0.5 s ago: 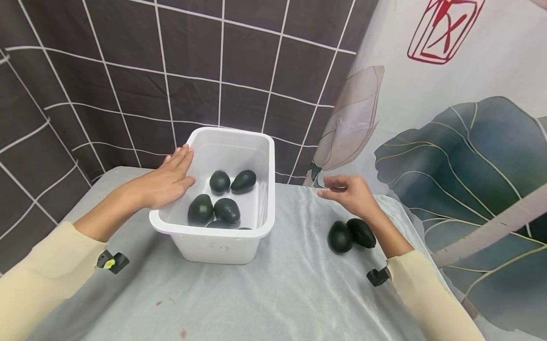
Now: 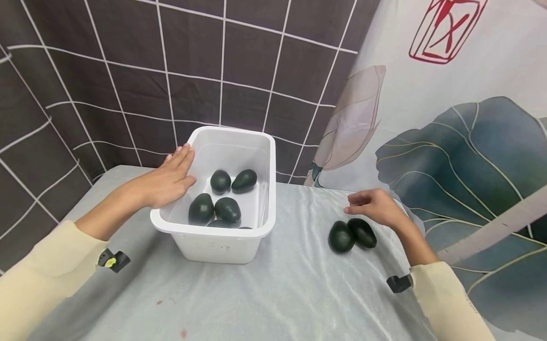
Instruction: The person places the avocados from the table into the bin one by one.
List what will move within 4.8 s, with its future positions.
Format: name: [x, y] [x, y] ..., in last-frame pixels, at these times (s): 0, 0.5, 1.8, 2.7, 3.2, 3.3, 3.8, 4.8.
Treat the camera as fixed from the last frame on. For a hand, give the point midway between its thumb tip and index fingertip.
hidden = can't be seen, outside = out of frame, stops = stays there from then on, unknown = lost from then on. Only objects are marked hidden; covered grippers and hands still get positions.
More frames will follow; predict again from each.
dark green avocado: [362, 233] [362, 233] [357, 212] [343, 186] [337, 177] [335, 176] [324, 165] [297, 149]
right hand: [350, 205] [363, 219] [364, 211] [349, 186] [342, 177] [341, 175] [330, 165] [303, 151]

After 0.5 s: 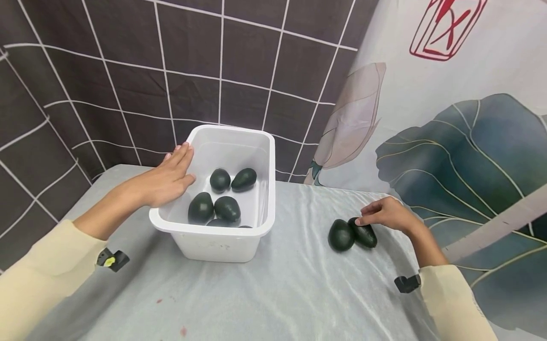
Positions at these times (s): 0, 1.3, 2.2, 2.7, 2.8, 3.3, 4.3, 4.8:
dark green avocado: [362, 232] [357, 210] [343, 185] [336, 175] [335, 174] [324, 163] [296, 147] [284, 143]
right hand: [364, 218] [364, 209] [349, 185] [342, 175] [341, 173] [329, 163] [302, 149] [291, 144]

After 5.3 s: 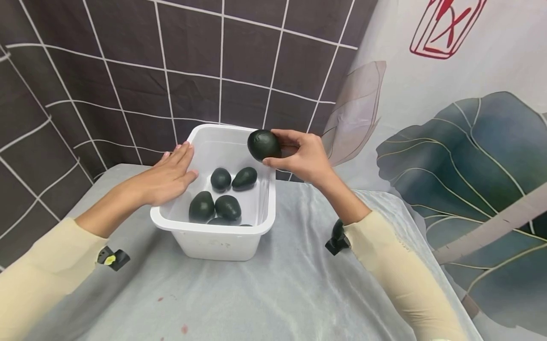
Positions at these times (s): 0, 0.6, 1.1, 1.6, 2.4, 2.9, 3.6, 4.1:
dark green avocado: [264, 146] [258, 149] [239, 192] stops
right hand: [271, 148] [264, 150] [256, 161] [271, 165] [310, 172] [330, 185] [338, 207] [344, 218]

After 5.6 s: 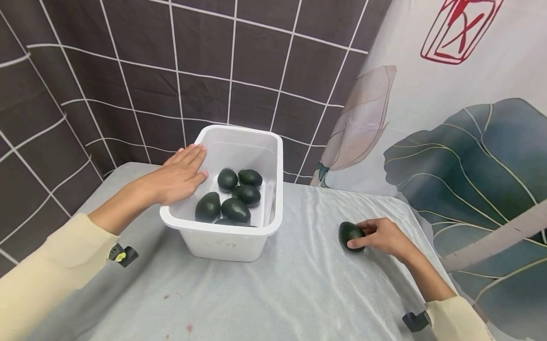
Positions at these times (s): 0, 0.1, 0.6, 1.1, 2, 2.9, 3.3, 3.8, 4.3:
dark green avocado: [351, 237] [351, 236] [349, 225] [347, 213] [330, 178] [303, 153] [292, 146] [279, 143] hidden
right hand: [358, 237] [357, 236] [355, 226] [351, 213] [334, 180] [308, 153] [296, 146] [282, 142] unknown

